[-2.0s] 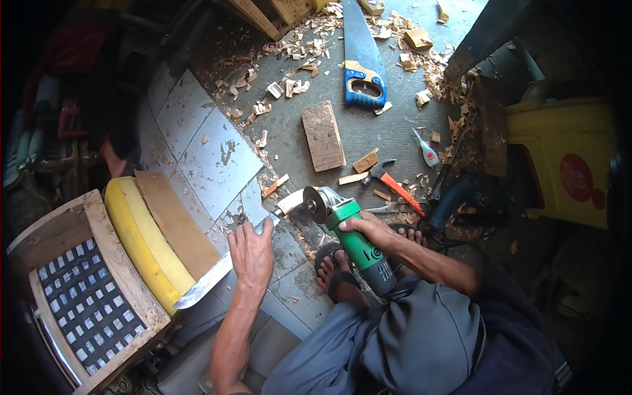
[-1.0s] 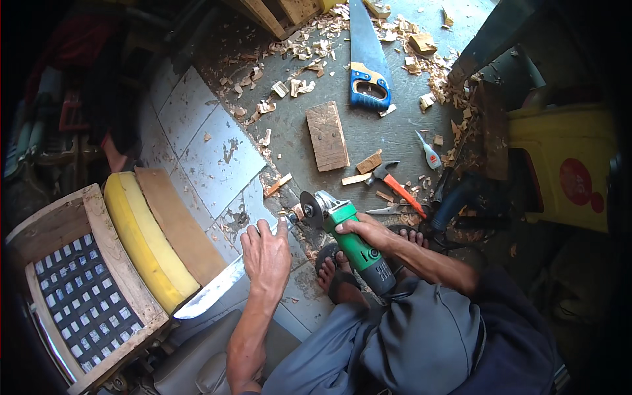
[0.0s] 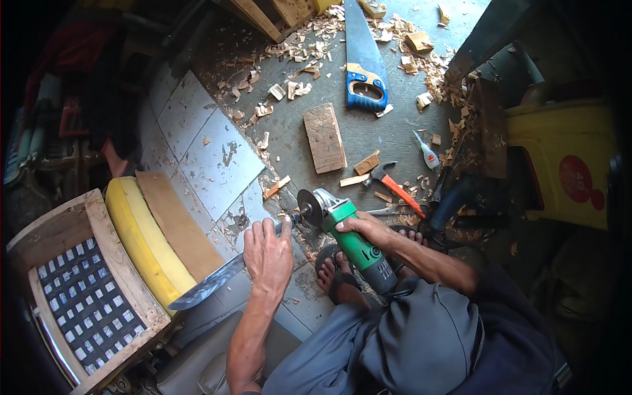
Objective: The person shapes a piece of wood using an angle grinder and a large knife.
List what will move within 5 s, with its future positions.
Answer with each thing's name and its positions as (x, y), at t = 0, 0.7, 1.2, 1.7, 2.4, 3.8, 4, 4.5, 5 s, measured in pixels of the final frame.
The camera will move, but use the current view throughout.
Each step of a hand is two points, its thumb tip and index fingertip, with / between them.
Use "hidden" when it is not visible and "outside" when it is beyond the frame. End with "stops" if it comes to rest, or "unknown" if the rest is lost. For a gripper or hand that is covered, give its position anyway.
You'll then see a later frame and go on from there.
large knife with wooden handle: (240, 262) (240, 261) (239, 259) (241, 259) (242, 269) (242, 274) stops
left hand: (281, 232)/(286, 218) (283, 238)/(291, 222) (285, 240)/(294, 225) (289, 241)/(293, 228) (283, 242)/(290, 227) (282, 244)/(283, 232) (280, 243)/(282, 231) (279, 246)/(280, 235) (281, 244)/(278, 237)
right hand: (340, 224)/(338, 227) (339, 222)/(336, 226) (342, 220)/(339, 224) (340, 219)/(339, 224) (341, 226)/(340, 226) (336, 229)/(337, 229) (337, 232)/(337, 229) (337, 235)/(338, 231) (338, 237)/(338, 232)

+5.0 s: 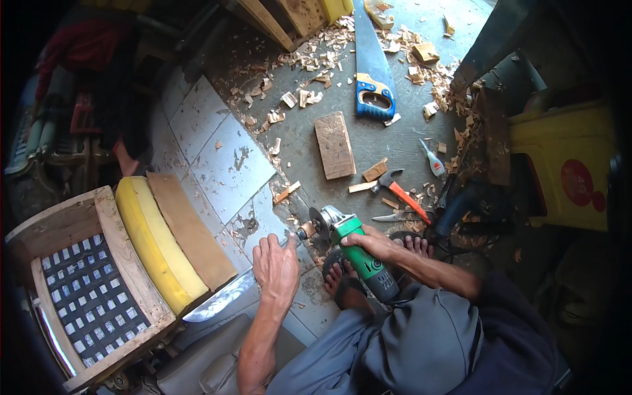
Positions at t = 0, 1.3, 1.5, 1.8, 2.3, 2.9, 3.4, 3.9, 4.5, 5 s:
green angle grinder: (355, 251) (356, 256) (356, 256) (355, 258) (353, 257) (356, 251) (358, 249) (370, 239) (367, 238) (364, 240)
large knife with wooden handle: (250, 278) (249, 278) (249, 278) (249, 277) (249, 278) (249, 274) (251, 275) (249, 276) (265, 286) (288, 290)
left hand: (290, 246)/(287, 240) (287, 251)/(283, 244) (288, 252)/(284, 246) (288, 252)/(285, 246) (288, 252)/(285, 249) (287, 251)/(286, 245) (288, 250)/(286, 245) (284, 257)/(281, 259) (297, 252)/(298, 257) (310, 253)/(307, 256)
right hand: (346, 241)/(346, 237) (343, 248)/(342, 246) (342, 249)/(342, 247) (343, 250)/(345, 248) (342, 250)/(345, 247) (343, 245)/(343, 242) (344, 240)/(346, 240) (355, 230)/(357, 226) stops

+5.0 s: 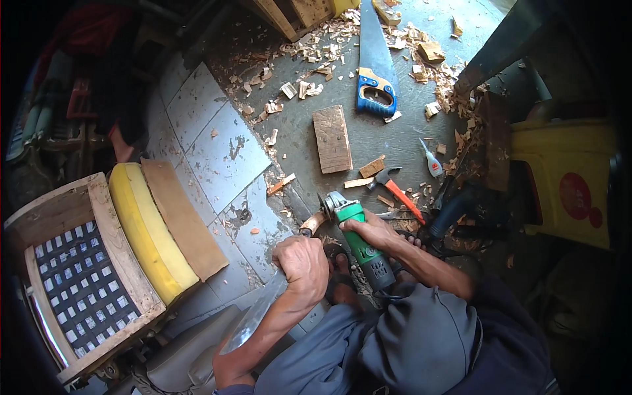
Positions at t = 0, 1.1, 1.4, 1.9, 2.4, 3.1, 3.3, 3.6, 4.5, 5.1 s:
large knife with wooden handle: (278, 284) (271, 283) (275, 286) (279, 286) (281, 290) (281, 290) (280, 285) (273, 285) (262, 269) (267, 274)

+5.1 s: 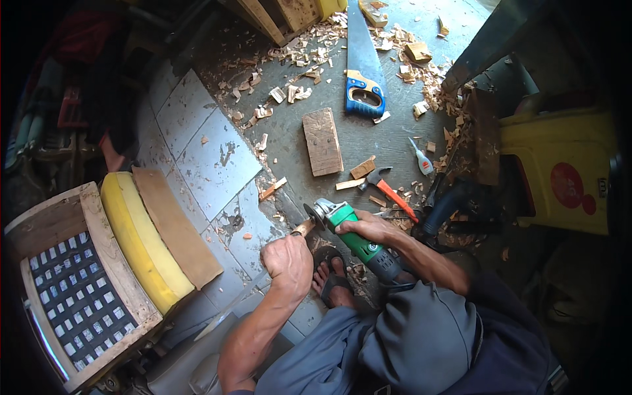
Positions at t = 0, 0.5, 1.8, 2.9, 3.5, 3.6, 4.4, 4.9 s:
green angle grinder: (354, 236) (354, 233) (353, 235) (352, 235) (359, 239) (360, 235) (365, 234) (368, 231)
large knife with wooden handle: (264, 278) (263, 278) (251, 259) (254, 273) (247, 256) (247, 250) (230, 215) (244, 213)
left hand: (292, 250)/(293, 256) (292, 250)/(293, 256) (285, 240)/(284, 244) (288, 246)/(290, 253) (282, 239)/(281, 240) (277, 243)/(276, 242) (263, 226)/(267, 229) (277, 225)/(281, 224)
right hand: (338, 229)/(340, 219) (337, 228)/(342, 216) (340, 228)/(341, 219) (337, 228)/(340, 218) (344, 233)/(346, 220) (341, 234)/(345, 220) (351, 234)/(359, 214) (353, 230)/(362, 210)

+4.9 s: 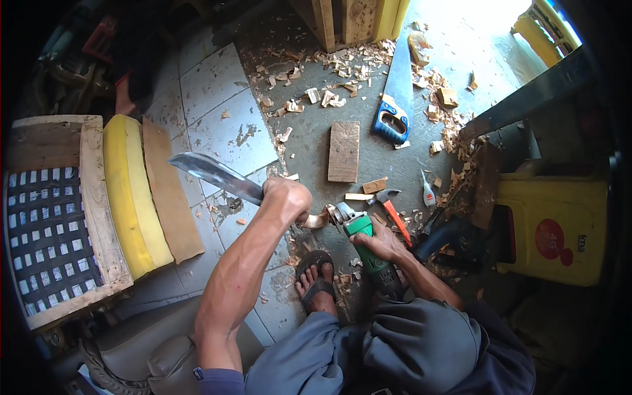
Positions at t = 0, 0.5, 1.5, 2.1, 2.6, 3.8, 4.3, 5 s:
large knife with wooden handle: (256, 195) (251, 212) (239, 217) (238, 219) (234, 219) (252, 218) (254, 223) (251, 227)
left hand: (287, 215)/(288, 216) (286, 225)/(285, 226) (279, 223)/(276, 231) (280, 225)/(276, 233) (276, 227)/(273, 233) (283, 231)/(281, 227) (293, 225)/(289, 228) (290, 226)/(287, 231)
right hand: (354, 239)/(362, 224) (358, 231)/(354, 237) (351, 233)/(346, 243) (355, 230)/(348, 240) (354, 230)/(347, 241) (357, 231)/(352, 235) stops

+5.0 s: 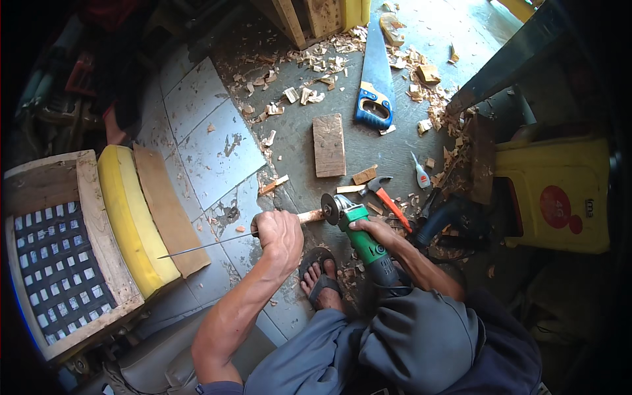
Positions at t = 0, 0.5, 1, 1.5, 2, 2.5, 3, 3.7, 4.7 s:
green angle grinder: (362, 237) (358, 220) (364, 233) (360, 234) (360, 222) (358, 223) (360, 221) (378, 190) (370, 229)
large knife with wooden handle: (247, 234) (241, 228) (254, 234) (253, 239) (254, 199) (256, 198) (265, 191) (310, 178) (299, 186)
left hand: (284, 228)/(283, 233) (274, 219)/(273, 226) (281, 228)/(276, 230) (282, 229)/(277, 233) (282, 208)/(279, 212) (283, 208)/(281, 211) (292, 209)/(289, 209) (308, 214)/(306, 210) (313, 213)/(310, 209)
right hand: (352, 225)/(352, 230) (359, 238)/(370, 197) (363, 250)/(373, 211) (362, 250)/(369, 208) (366, 239)/(360, 197) (366, 238)/(359, 196) (372, 239)/(356, 195) (360, 192)/(340, 170) (351, 219)/(355, 213)

